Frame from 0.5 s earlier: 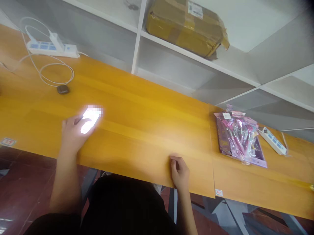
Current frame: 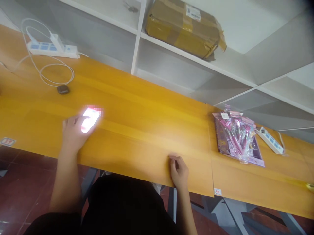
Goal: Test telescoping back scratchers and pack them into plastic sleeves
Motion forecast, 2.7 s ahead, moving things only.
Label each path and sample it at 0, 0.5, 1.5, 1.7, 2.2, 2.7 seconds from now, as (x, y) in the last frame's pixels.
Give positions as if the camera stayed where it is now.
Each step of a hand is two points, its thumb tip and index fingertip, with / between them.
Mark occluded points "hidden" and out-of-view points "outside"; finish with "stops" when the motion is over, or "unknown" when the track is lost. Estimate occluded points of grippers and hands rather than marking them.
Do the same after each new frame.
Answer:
smartphone: (90, 120) (93, 122) (94, 123) (95, 123) stops
left hand: (94, 125)/(90, 118) (100, 127)/(85, 109) (90, 137)/(87, 118) (90, 136)/(88, 118) (94, 135)/(94, 128) (105, 129)/(90, 117)

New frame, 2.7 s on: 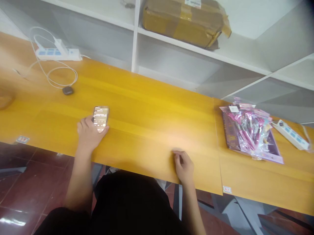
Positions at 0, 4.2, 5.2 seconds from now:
bunch of pink and blue back scratchers in plastic sleeves: (249, 130) (217, 116) (162, 120)
left hand: (108, 125)/(93, 115) (158, 122)/(158, 118) (164, 116)/(159, 111)
right hand: (178, 155)/(174, 153) (200, 129)/(201, 122) (248, 129)/(251, 133)

